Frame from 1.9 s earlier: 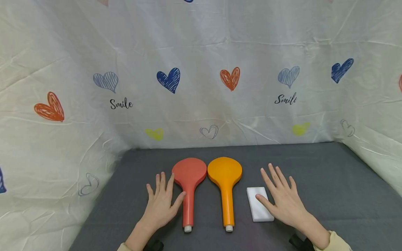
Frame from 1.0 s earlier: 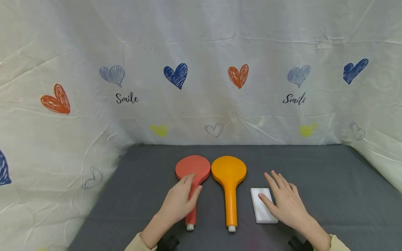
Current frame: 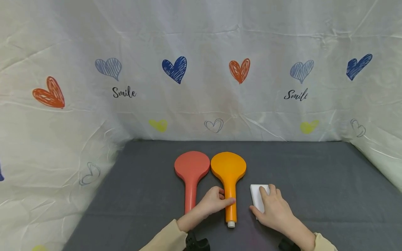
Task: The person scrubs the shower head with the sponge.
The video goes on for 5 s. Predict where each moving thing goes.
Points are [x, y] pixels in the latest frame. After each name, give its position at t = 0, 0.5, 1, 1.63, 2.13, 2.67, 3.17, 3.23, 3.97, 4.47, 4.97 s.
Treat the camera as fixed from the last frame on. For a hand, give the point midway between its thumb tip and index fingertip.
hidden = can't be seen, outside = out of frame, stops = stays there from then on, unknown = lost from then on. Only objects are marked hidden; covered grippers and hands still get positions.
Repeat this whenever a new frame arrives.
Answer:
orange shower head: [229, 178] [230, 178] [240, 171] [246, 170] [247, 171] [246, 170] [240, 165] [241, 165] [237, 160] [234, 164] [233, 164]
white sponge: [263, 201] [263, 191] [234, 171] [235, 159] [266, 134] [253, 145] [231, 169] [236, 162] [260, 144] [244, 161] [243, 161]
left hand: [219, 196] [220, 193] [225, 190] [228, 193] [228, 194] [227, 192] [227, 188] [227, 188] [225, 185] [222, 183] [221, 183]
right hand: [242, 195] [244, 187] [223, 176] [225, 166] [247, 141] [240, 153] [224, 174] [229, 166] [245, 153] [234, 169] [233, 168]

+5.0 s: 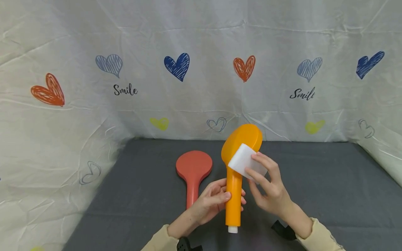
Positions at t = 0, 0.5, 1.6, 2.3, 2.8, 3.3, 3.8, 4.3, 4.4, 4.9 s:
orange shower head: [236, 165] [242, 165] [243, 164] [248, 168] stops
white sponge: [247, 163] [275, 142] [281, 143] [288, 138] [287, 140] [292, 142] [291, 142] [280, 146] [288, 144] [263, 154]
left hand: [225, 185] [228, 190] [227, 188] [224, 187] [220, 186] [220, 184] [218, 181] stops
right hand: [237, 170] [260, 144] [267, 144] [276, 138] [275, 138] [276, 140] [276, 140] [264, 151] [272, 144] [250, 160]

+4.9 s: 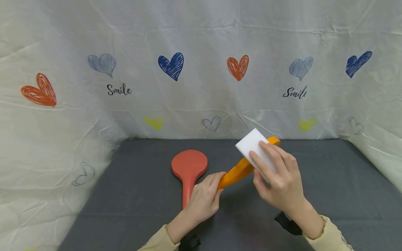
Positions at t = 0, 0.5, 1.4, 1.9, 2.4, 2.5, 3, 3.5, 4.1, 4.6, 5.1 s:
orange shower head: [245, 167] [247, 167] [247, 171] [248, 172] [243, 162] [239, 162] [233, 160] [241, 171] [243, 173] [242, 171] [239, 169]
white sponge: [257, 152] [246, 167] [271, 144] [276, 145] [283, 142] [278, 144] [239, 172] [254, 145] [258, 140] [246, 152] [249, 158]
left hand: [212, 180] [212, 181] [212, 182] [214, 182] [215, 179] [214, 178] [218, 177] [223, 183] stops
right hand: [244, 158] [230, 174] [246, 155] [260, 146] [270, 143] [264, 149] [226, 178] [236, 154] [240, 146] [233, 158] [236, 164]

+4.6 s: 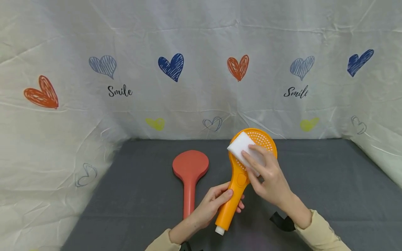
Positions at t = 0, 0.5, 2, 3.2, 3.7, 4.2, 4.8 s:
orange shower head: [243, 172] [240, 169] [241, 170] [231, 160] [230, 159] [228, 159] [225, 160]
white sponge: [247, 152] [249, 158] [250, 151] [224, 178] [215, 214] [220, 202] [225, 202]
left hand: [226, 186] [224, 184] [224, 185] [211, 177] [209, 176] unknown
right hand: [234, 158] [236, 164] [234, 157] [214, 190] [207, 216] [212, 209] [216, 209]

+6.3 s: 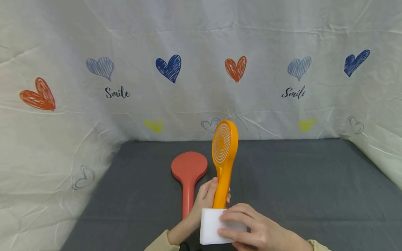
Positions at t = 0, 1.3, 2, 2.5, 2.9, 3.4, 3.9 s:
white sponge: [222, 226] [229, 198] [230, 187] [233, 172] [224, 221] [227, 193] [234, 179]
right hand: [215, 226] [218, 201] [219, 195] [219, 182] [213, 221] [217, 201] [221, 190]

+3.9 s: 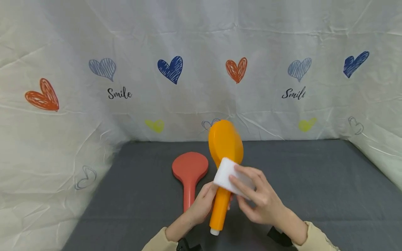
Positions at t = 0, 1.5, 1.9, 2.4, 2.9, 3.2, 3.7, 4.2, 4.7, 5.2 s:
orange shower head: [226, 164] [227, 165] [225, 166] [226, 167] [221, 165] [220, 165] [222, 166] [219, 164] [212, 158] [217, 162]
white sponge: [234, 178] [228, 189] [222, 211] [232, 173] [228, 190] [230, 186] [235, 170] [224, 219] [230, 205] [233, 190]
left hand: [214, 182] [212, 177] [211, 176] [210, 177] [208, 173] [207, 174] [210, 176] [205, 175] [203, 171] [209, 172]
right hand: [221, 190] [217, 198] [212, 214] [218, 185] [216, 196] [216, 195] [221, 178] [214, 219] [218, 198] [220, 186]

